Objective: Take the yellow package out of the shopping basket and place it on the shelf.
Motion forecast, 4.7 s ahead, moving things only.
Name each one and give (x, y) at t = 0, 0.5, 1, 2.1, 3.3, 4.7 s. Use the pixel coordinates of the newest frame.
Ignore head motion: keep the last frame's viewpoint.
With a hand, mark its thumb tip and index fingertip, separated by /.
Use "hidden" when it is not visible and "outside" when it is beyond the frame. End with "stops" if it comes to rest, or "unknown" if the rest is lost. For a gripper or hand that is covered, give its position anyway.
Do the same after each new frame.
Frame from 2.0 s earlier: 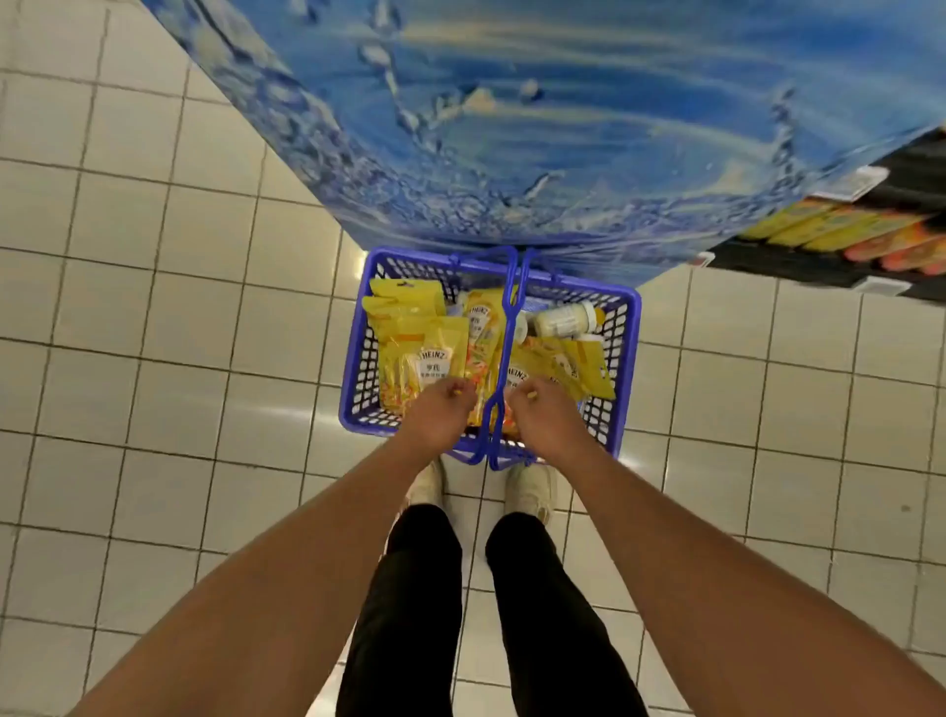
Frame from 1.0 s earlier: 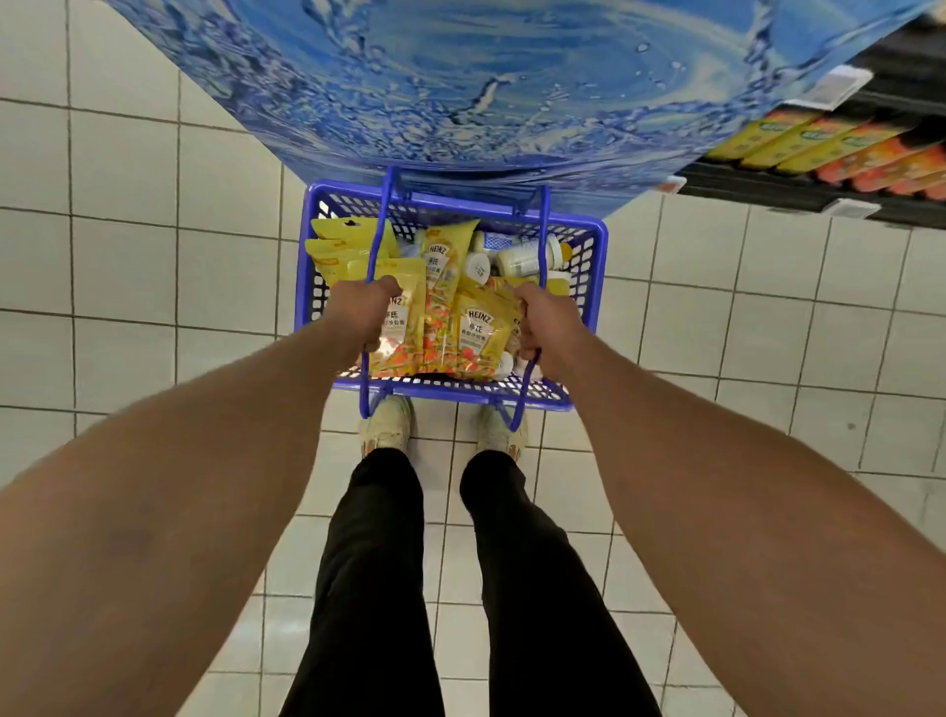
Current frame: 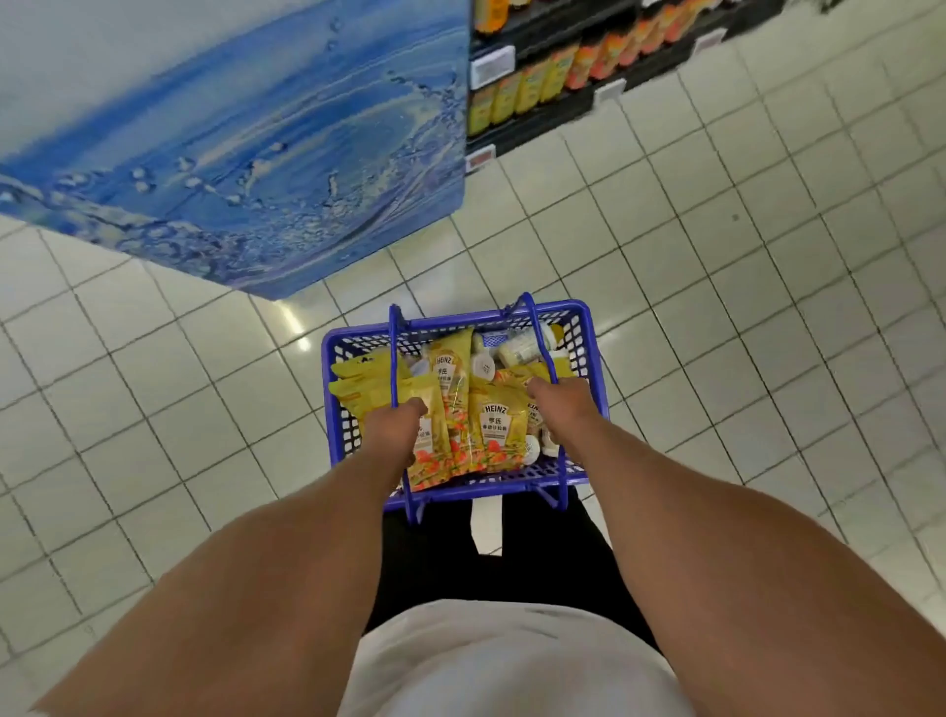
blue shopping basket: (463, 402) (649, 391) (905, 357) outside outside outside
left hand: (421, 409)/(414, 422) (606, 362)/(601, 363) (883, 305)/(893, 296) outside outside outside
right hand: (527, 385)/(539, 396) (699, 415)/(711, 417) (927, 419)/outside outside outside outside

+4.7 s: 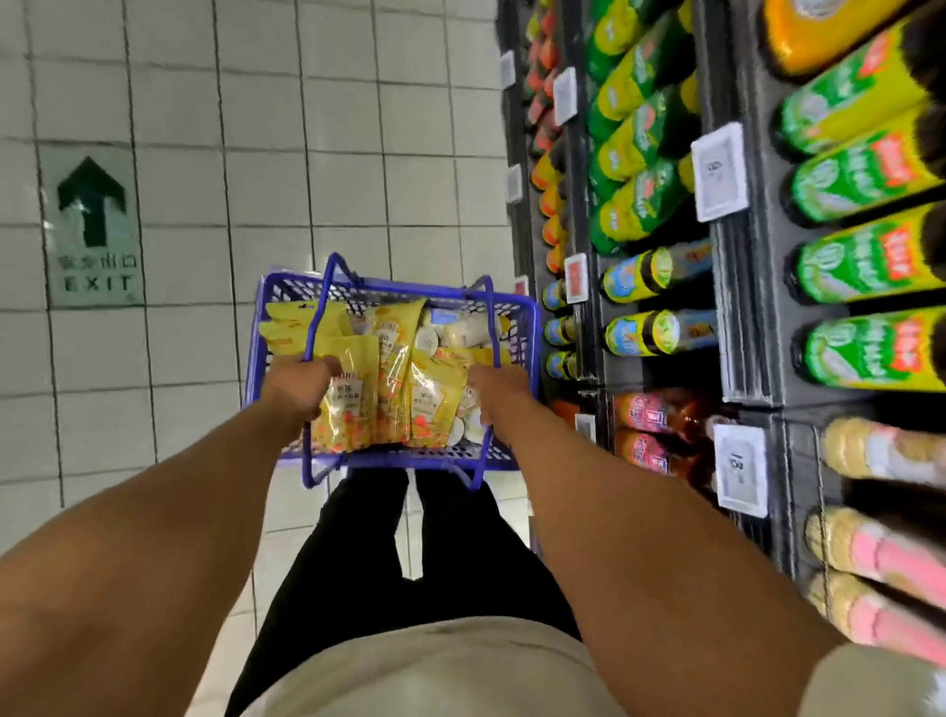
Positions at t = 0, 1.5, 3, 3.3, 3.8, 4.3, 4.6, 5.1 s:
blue shopping basket: (393, 371) (402, 303) (404, 320) stops
yellow Heinz pouch: (346, 395) (346, 395) (367, 348) (361, 342) (363, 283) (456, 238) (810, 514) hidden
yellow Heinz pouch: (430, 401) (430, 401) (429, 344) (423, 325) (459, 303) (585, 339) (889, 694) hidden
left hand: (334, 369)/(330, 379) (336, 312)/(337, 325) (380, 362)/(371, 354) (372, 354)/(368, 343) (369, 297)/(362, 279) (451, 295)/(462, 231) (726, 572)/(766, 457) unknown
right hand: (470, 378)/(478, 385) (466, 307)/(468, 311) (406, 311)/(406, 314) (429, 333)/(434, 318) (477, 305)/(457, 298) (581, 371)/(585, 325) outside unknown

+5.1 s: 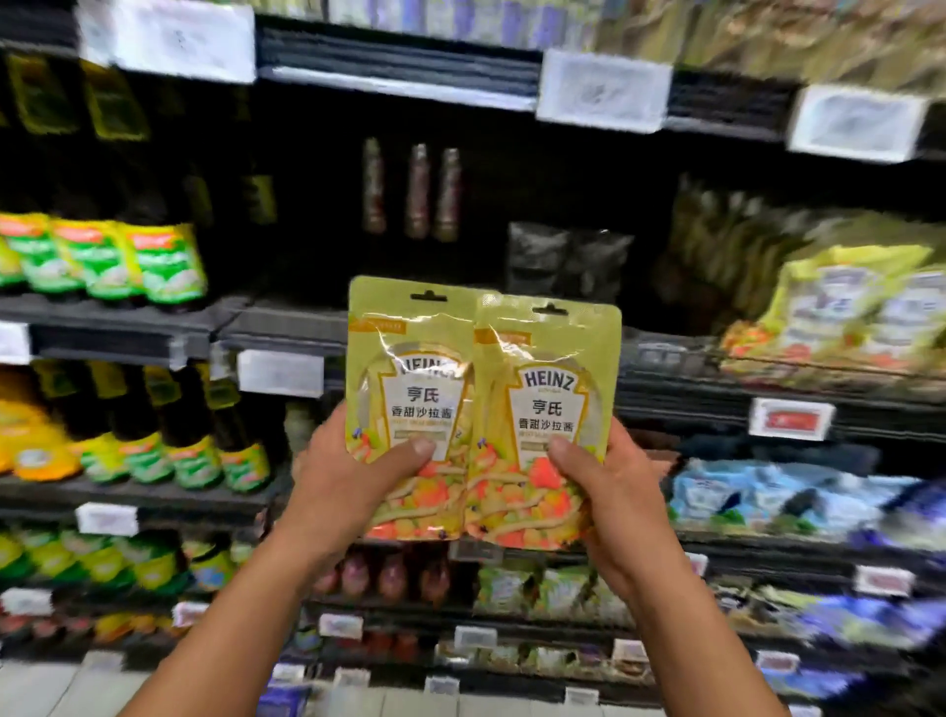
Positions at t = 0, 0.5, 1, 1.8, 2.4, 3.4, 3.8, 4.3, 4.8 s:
yellow Heinz pouch: (414, 408) (572, 290) (561, 213) (555, 244) (550, 234) stops
yellow Heinz pouch: (542, 421) (705, 323) (670, 234) (636, 256) (628, 249) (634, 236) stops
left hand: (428, 449)/(416, 406) (574, 301)/(581, 283) (563, 224)/(568, 217) (557, 242)/(543, 216) (550, 227)/(538, 207) (505, 230)/(497, 204) (381, 321)/(378, 305) outside outside
right hand: (539, 442)/(548, 410) (713, 331)/(712, 318) (680, 236)/(680, 240) (648, 225)/(667, 215) (654, 196)/(655, 212) (647, 236)/(654, 231) (457, 296)/(462, 293) outside outside

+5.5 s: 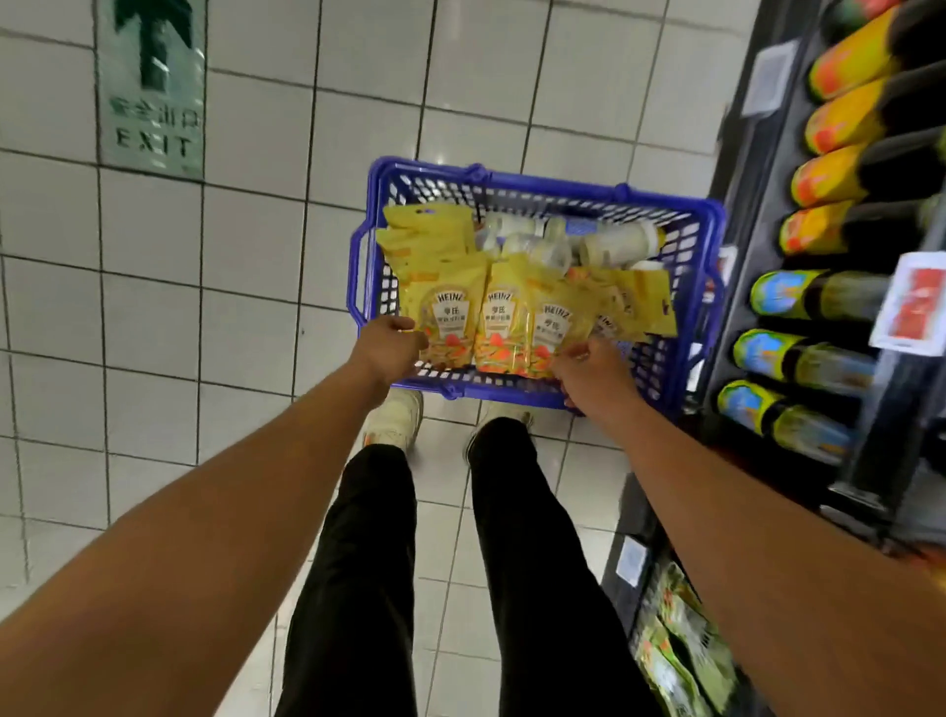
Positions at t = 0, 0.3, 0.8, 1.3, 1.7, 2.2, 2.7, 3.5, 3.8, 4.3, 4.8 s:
yellow Heinz pouch: (448, 310) (448, 310) (454, 310) (456, 296) (491, 294) hidden hidden hidden hidden hidden hidden
yellow Heinz pouch: (503, 313) (503, 313) (502, 320) (560, 336) (729, 506) hidden hidden hidden hidden hidden hidden
left hand: (421, 347)/(423, 336) (446, 332)/(416, 318) (463, 326)/(445, 320) (462, 315)/(457, 297) (494, 330)/(506, 287) unknown
right hand: (551, 357)/(558, 358) (514, 336)/(534, 323) (495, 333)/(513, 320) (544, 360)/(564, 332) (678, 568)/(735, 506) unknown

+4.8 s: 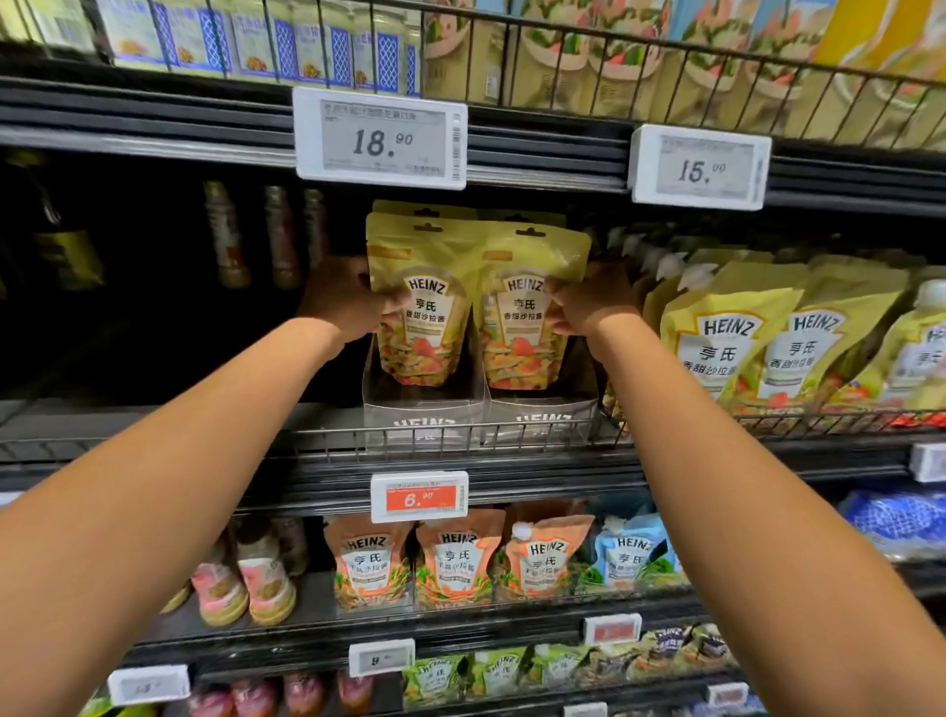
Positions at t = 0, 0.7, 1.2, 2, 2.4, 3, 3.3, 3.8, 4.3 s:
left hand: (408, 296)/(402, 281) (411, 293)/(395, 275) (366, 299)/(349, 292) outside unknown
right hand: (543, 284)/(554, 284) (552, 301)/(563, 287) (505, 317)/(512, 320) outside outside outside outside outside outside

